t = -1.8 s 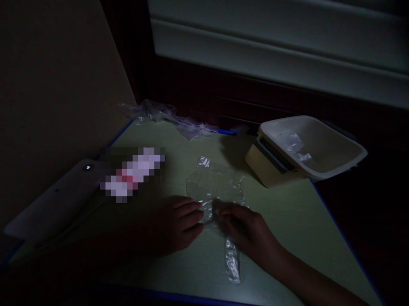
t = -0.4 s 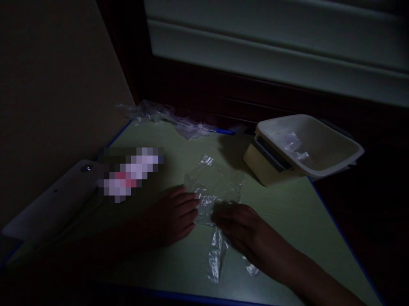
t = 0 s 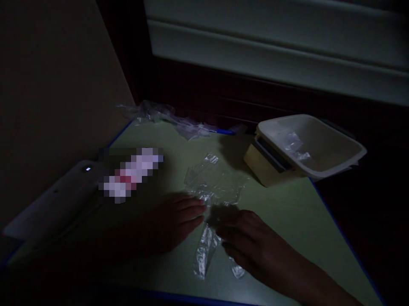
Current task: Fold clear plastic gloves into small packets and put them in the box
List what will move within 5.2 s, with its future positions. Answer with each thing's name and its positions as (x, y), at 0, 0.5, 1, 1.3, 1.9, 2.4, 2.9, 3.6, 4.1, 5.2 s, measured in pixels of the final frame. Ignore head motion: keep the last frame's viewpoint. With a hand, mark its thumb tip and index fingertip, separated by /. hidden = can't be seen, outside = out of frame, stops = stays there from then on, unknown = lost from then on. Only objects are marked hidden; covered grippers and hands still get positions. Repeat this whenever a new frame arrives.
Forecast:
clear plastic glove: (213, 202) (213, 203) (214, 203) (214, 203) (213, 203) (210, 205) (211, 205) (211, 203) (213, 200) (212, 192)
left hand: (195, 223)/(204, 219) (198, 234)/(207, 229) (200, 233)/(205, 230) (198, 234)/(203, 231) (198, 235)/(204, 229) (197, 234)/(197, 229) (201, 242)/(206, 233) (200, 238)/(205, 232) (200, 244)/(204, 240) (200, 240)/(202, 225)
right hand: (227, 244)/(216, 236) (219, 240)/(213, 242) (223, 219)/(223, 220) (223, 217)/(230, 216) (222, 224)/(209, 217) (228, 235)/(216, 229) (227, 236)/(222, 236) (221, 261)/(212, 249) (221, 228)/(217, 232) (217, 238)/(211, 231)

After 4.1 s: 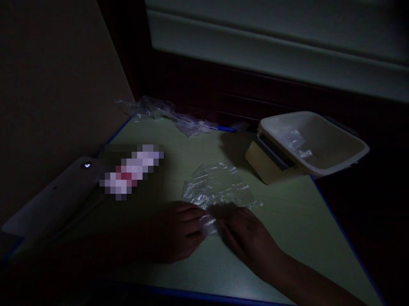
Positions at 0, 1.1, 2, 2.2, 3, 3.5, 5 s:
clear plastic glove: (214, 197) (212, 190) (210, 198) (210, 198) (211, 211) (208, 210) (211, 216)
left hand: (201, 241)/(204, 237) (201, 237)/(202, 222) (197, 237)/(195, 222) (194, 221)/(193, 206) (196, 238)/(191, 217) (182, 181)/(181, 178) (182, 184)/(186, 187)
right hand: (222, 225)/(218, 229) (218, 234)/(212, 228) (223, 238)/(214, 229) (223, 237)/(213, 228) (242, 197)/(235, 191) (225, 183)/(229, 185) (230, 185)/(229, 188)

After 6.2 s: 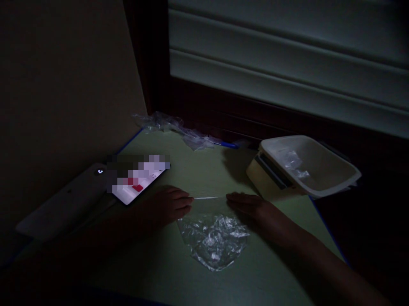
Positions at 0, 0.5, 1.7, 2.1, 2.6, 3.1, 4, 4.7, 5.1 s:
clear plastic glove: (213, 232) (213, 232) (212, 228) (213, 229) (213, 234) (203, 237) (212, 236) (213, 235) (215, 239)
left hand: (183, 210)/(191, 212) (181, 206)/(192, 203) (185, 214)/(192, 199) (185, 209)/(191, 201) (184, 212)/(188, 217) (187, 213)/(185, 221) (182, 247)/(196, 235) (194, 230)/(204, 208) (192, 228)/(197, 224)
right hand: (237, 212)/(222, 204) (228, 204)/(231, 206) (231, 216)/(229, 207) (232, 217)/(231, 211) (239, 222)/(230, 223) (215, 260)/(204, 222) (233, 239)/(227, 214) (235, 240)/(229, 229) (239, 243)/(232, 240)

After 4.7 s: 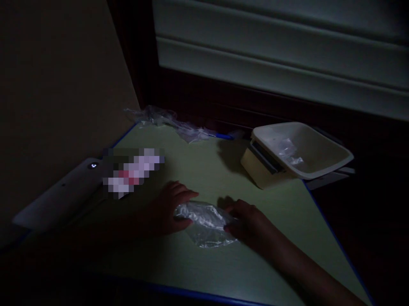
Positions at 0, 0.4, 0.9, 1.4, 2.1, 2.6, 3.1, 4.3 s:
clear plastic glove: (208, 223) (209, 226) (207, 224) (212, 224) (213, 223) (203, 211) (205, 214) (203, 206)
left hand: (189, 219)/(199, 197) (188, 216)/(191, 213) (189, 218)/(192, 223) (189, 225)/(192, 224) (187, 253)/(194, 228) (184, 264)/(191, 226) unknown
right hand: (229, 227)/(224, 216) (233, 229)/(226, 226) (236, 223)/(223, 222) (198, 261)/(196, 219) (235, 251)/(232, 214) (224, 231)/(221, 200) (216, 227)/(204, 206) (213, 226)/(204, 227)

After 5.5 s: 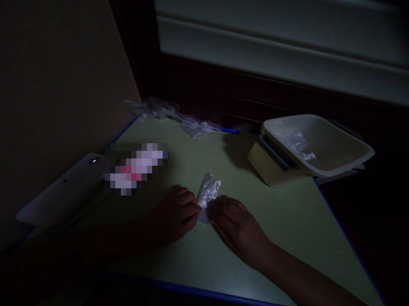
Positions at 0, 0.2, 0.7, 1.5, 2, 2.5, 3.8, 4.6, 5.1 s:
clear plastic glove: (208, 199) (207, 198) (205, 197) (208, 205) (210, 203) (209, 206) (200, 212) (200, 201) (209, 216)
left hand: (199, 211)/(202, 216) (192, 218)/(202, 216) (196, 215)/(200, 214) (199, 230)/(209, 217) (197, 226)/(209, 216) (199, 214)/(206, 210) (195, 214)/(192, 216) (189, 200)/(190, 196) (195, 207)/(199, 211)
right hand: (212, 220)/(206, 218) (216, 224)/(205, 218) (219, 225)/(204, 208) (216, 224)/(209, 217) (219, 222)/(209, 217) (219, 219)/(210, 220) (214, 224)/(211, 221) (206, 209)/(212, 207) (215, 206)/(213, 211)

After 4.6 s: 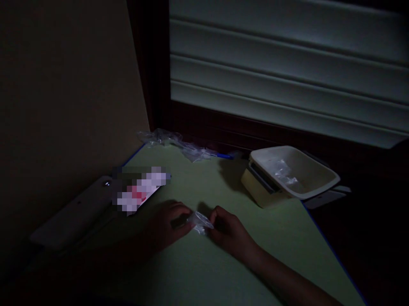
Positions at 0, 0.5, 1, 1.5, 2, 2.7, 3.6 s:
clear plastic glove: (201, 223) (209, 237) (318, 175) (281, 173) (274, 186) hidden hidden
left hand: (190, 222)/(191, 218) (197, 229)/(200, 233) (265, 201)/(281, 195) (266, 198)/(280, 195) (269, 204)/(272, 203) (267, 203)/(281, 197) (190, 206)/(198, 195)
right hand: (206, 230)/(212, 228) (214, 227)/(213, 232) (331, 173)/(337, 174) (291, 170)/(288, 173) (280, 185)/(277, 185) (275, 186)/(273, 190) (211, 164)/(214, 157)

